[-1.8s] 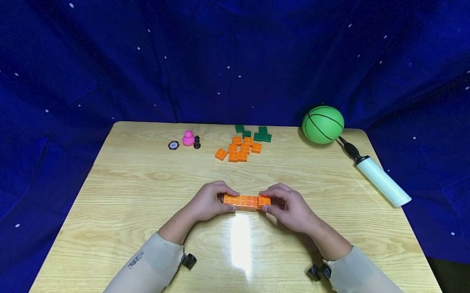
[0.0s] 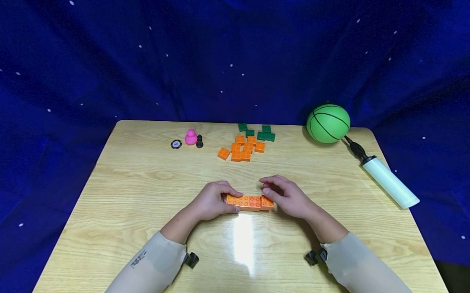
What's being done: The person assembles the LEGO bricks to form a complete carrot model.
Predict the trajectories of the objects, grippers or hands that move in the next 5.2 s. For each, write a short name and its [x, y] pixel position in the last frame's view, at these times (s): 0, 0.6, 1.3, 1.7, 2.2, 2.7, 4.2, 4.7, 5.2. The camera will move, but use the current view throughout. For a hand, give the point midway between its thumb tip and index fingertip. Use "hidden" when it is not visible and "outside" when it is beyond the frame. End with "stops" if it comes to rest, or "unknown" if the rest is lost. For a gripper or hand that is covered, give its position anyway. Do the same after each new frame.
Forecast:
orange square LEGO brick: [260, 147] [260, 147] [260, 147] [260, 146] [263, 149] [265, 156] [256, 192] [255, 199] [256, 201]
right hand: [263, 184] [263, 168] [261, 150] [260, 146] [263, 148] [266, 155] [257, 189] [256, 198] [257, 200]

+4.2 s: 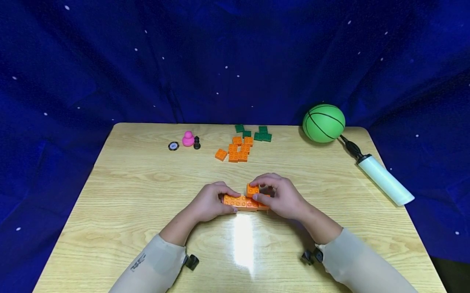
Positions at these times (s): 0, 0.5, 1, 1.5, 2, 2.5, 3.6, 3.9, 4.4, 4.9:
orange square LEGO brick: [253, 191] [251, 199] [252, 200] [253, 202] [253, 201] [253, 200] stops
left hand: [242, 201] [242, 201] [242, 201] [242, 201] [241, 201] [242, 201] [236, 189] [228, 177] [221, 161] [222, 153]
right hand: [254, 189] [253, 198] [254, 200] [254, 201] [254, 200] [258, 199] stops

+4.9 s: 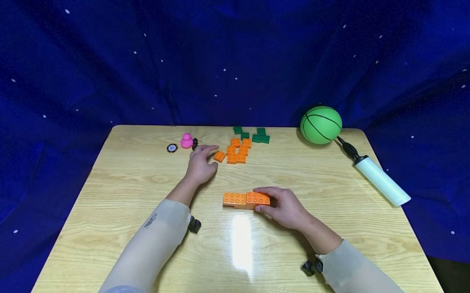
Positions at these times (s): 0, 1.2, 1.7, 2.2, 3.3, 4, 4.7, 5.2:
orange square LEGO brick: [220, 156] [213, 157] [209, 161] [209, 165] [211, 181] [223, 194] [228, 197] [228, 197]
left hand: [221, 155] [219, 155] [214, 157] [213, 163] [215, 181] [227, 193] [232, 195] [234, 196]

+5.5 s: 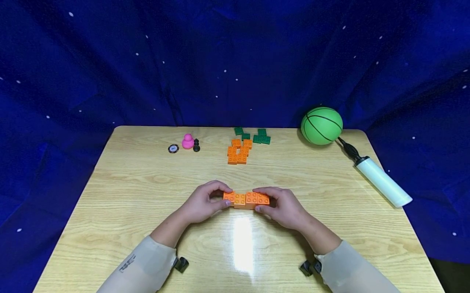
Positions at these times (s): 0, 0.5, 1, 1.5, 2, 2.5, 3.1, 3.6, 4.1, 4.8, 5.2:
orange square LEGO brick: [232, 160] [232, 160] [232, 160] [232, 160] [232, 160] [232, 160] [232, 160] [233, 159] [232, 161] [230, 165] [227, 167]
left hand: [235, 196] [234, 197] [234, 197] [234, 196] [227, 178] [230, 167] [235, 159] [238, 157] [237, 161] [235, 165] [233, 167]

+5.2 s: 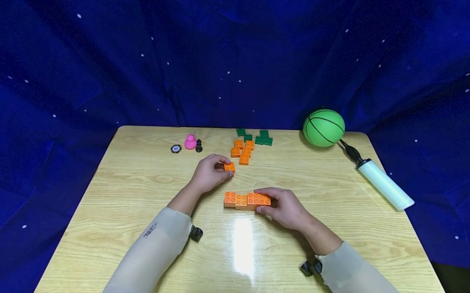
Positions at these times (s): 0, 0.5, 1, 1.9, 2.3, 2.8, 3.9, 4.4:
orange square LEGO brick: [229, 168] [229, 171] [232, 180] [240, 195] [241, 197] stops
left hand: [235, 168] [234, 172] [238, 181] [246, 195] stops

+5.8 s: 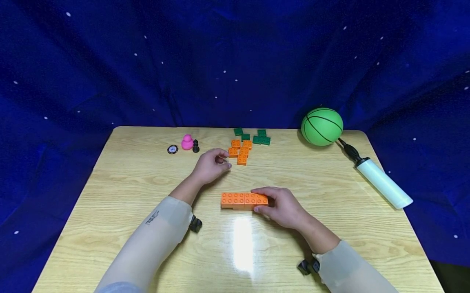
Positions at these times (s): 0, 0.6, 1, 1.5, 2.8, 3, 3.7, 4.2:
orange square LEGO brick: [233, 152] [233, 152] [233, 152] [231, 153] [227, 168] [226, 172] [230, 189] [231, 190]
left hand: [233, 160] [233, 154] [236, 152] [236, 154] [232, 168] [230, 172] [235, 188] [236, 190]

